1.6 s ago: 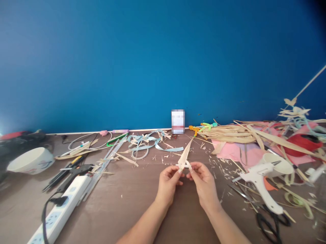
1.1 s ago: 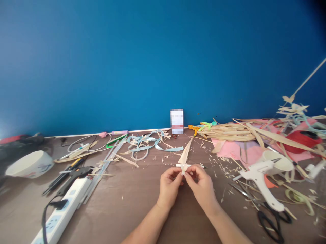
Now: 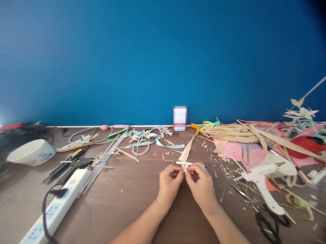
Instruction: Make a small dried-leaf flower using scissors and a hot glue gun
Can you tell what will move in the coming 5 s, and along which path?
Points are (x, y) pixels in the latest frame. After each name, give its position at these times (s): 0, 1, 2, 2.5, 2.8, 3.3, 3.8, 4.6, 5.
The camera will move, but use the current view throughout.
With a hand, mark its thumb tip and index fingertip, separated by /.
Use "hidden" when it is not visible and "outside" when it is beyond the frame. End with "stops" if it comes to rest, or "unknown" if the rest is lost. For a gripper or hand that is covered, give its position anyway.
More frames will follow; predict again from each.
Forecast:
small dried-leaf flower: (185, 167) (185, 166) (184, 167) (184, 166) (184, 166) (181, 166) stops
left hand: (183, 171)/(185, 172) (185, 170)/(186, 169) (183, 169)/(185, 170) (185, 170)/(186, 169) (186, 172)/(187, 169) (183, 169)/(183, 168) stops
right hand: (189, 171)/(188, 175) (189, 170)/(188, 172) (188, 171)/(185, 172) (189, 171)/(188, 174) (189, 171)/(187, 173) (190, 173)/(185, 171) (186, 173)/(186, 162) (189, 169)/(191, 176) (185, 174)/(187, 165)

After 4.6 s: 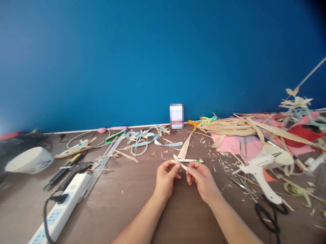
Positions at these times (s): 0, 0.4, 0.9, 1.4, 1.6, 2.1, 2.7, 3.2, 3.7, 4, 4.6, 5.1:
small dried-leaf flower: (177, 161) (177, 161) (181, 164) (183, 165) (184, 166) (184, 164) (183, 165) (181, 165) (179, 163) (179, 162) (180, 162) (182, 164)
white hot glue gun: (257, 169) (257, 169) (257, 169) (257, 169) (257, 169) (257, 169) (257, 169) (257, 169) (257, 169) (259, 171) (206, 199) (201, 200)
left hand: (180, 165)/(179, 165) (180, 164)/(180, 165) (183, 168)/(182, 167) (184, 169)/(184, 167) (185, 170)/(185, 168) (184, 170)/(184, 169) (185, 169)/(184, 167) (185, 169)/(184, 169) (185, 167)/(182, 168) (183, 166)/(182, 168) (183, 166)/(182, 169) (185, 169)/(186, 171)
right hand: (186, 166)/(189, 172) (183, 172)/(185, 162) (184, 167)/(184, 168) (187, 167)/(188, 171) (187, 168)/(188, 172) (187, 167)/(186, 172) (187, 168)/(185, 173) (186, 169)/(187, 173) (260, 181)/(283, 174) (256, 179)/(266, 173) (225, 207)/(209, 191) (221, 207)/(203, 196)

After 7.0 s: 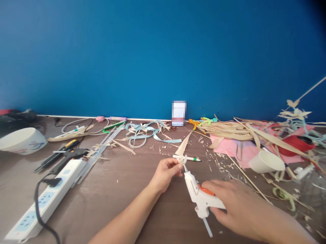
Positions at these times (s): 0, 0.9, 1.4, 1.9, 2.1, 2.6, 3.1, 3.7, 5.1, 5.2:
white hot glue gun: (200, 197) (250, 175) (254, 175) (250, 174) stops
right hand: (219, 205)/(203, 196) (250, 181)/(257, 177) (252, 179)/(260, 172) (186, 163)/(184, 163) (184, 162)/(183, 165) (185, 163)/(184, 167) (187, 166)/(183, 166) (187, 168)/(181, 165) (186, 169)/(181, 169) (186, 170)/(181, 170)

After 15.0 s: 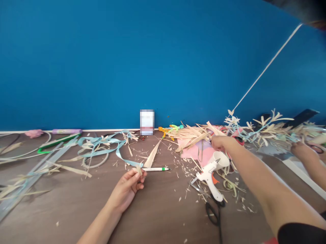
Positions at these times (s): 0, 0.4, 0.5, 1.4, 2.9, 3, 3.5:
small dried-leaf flower: (139, 169) (138, 169) (139, 169) (139, 169) (146, 173) (147, 174) (149, 177)
left hand: (140, 174)/(143, 173) (141, 174)/(143, 173) (141, 174)/(143, 173) (142, 173)/(143, 173) (145, 177)/(147, 176) (146, 177)/(148, 177) (147, 180)/(151, 181)

